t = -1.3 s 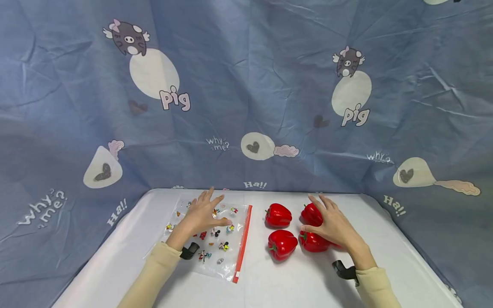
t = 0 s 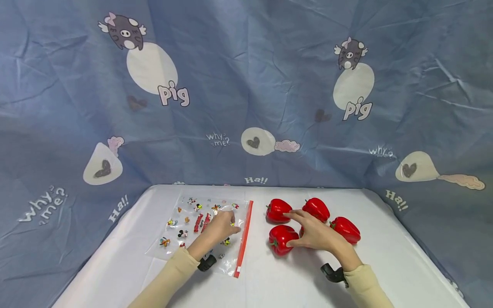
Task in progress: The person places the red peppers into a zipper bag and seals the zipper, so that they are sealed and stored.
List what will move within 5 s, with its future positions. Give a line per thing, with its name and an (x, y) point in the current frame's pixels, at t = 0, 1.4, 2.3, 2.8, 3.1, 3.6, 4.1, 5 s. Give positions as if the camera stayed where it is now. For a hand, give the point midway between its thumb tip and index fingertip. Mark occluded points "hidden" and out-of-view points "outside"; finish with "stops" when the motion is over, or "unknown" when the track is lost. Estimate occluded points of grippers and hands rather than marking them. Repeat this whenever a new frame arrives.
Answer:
red bell pepper: (283, 240) (283, 239) (281, 238) (281, 236) (280, 234) (280, 229) (275, 225) (263, 220)
left hand: (232, 227) (232, 239) (230, 231) (230, 225) (231, 228) stops
right hand: (280, 229) (281, 238) (280, 237) (278, 235) (277, 233) (278, 227) (273, 224) (262, 219)

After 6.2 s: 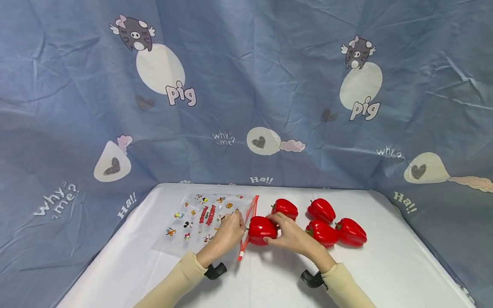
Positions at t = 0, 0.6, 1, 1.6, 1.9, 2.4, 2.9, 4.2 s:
red bell pepper: (263, 230) (259, 234) (257, 234) (256, 233) (255, 233) (252, 233) (247, 234) (237, 232)
right hand: (261, 228) (257, 232) (256, 231) (256, 231) (254, 231) (253, 231) (248, 231) (243, 237)

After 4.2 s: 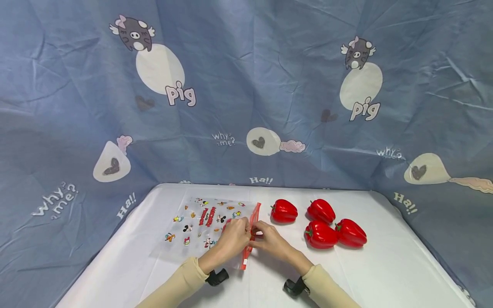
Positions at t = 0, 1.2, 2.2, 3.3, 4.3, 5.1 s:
right hand: (242, 238) (248, 235) (264, 238) (280, 248) (308, 230) (319, 229)

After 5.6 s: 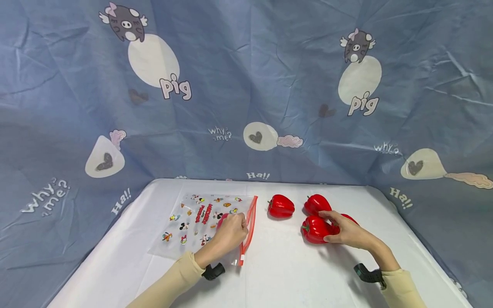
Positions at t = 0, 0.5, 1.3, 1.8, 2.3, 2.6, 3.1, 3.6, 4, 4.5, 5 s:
red bell pepper: (317, 229) (316, 229) (314, 229) (310, 230) (307, 230) (306, 230) (298, 229) (291, 227) (287, 226) (280, 226) (271, 228)
right hand: (316, 227) (316, 227) (312, 228) (309, 229) (306, 228) (305, 229) (297, 228) (290, 225) (286, 225) (279, 225) (270, 226)

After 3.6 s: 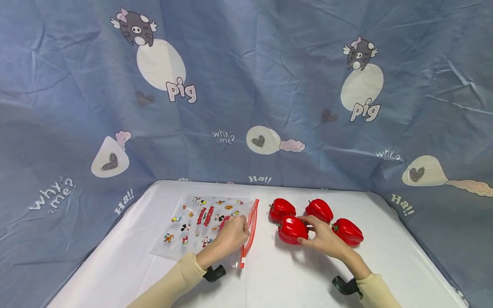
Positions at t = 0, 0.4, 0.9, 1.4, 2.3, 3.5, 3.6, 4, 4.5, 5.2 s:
red bell pepper: (293, 230) (289, 229) (282, 229) (273, 231) (265, 233) (261, 236) (261, 235) (263, 233) (259, 234) (256, 234)
right hand: (292, 228) (288, 228) (281, 228) (272, 229) (264, 231) (260, 233) stops

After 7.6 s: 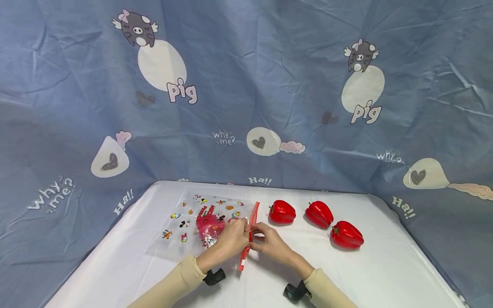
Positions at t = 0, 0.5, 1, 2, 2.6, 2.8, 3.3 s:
right hand: (242, 237) (240, 239) (240, 239) (258, 228) (273, 214) (274, 213) (277, 211)

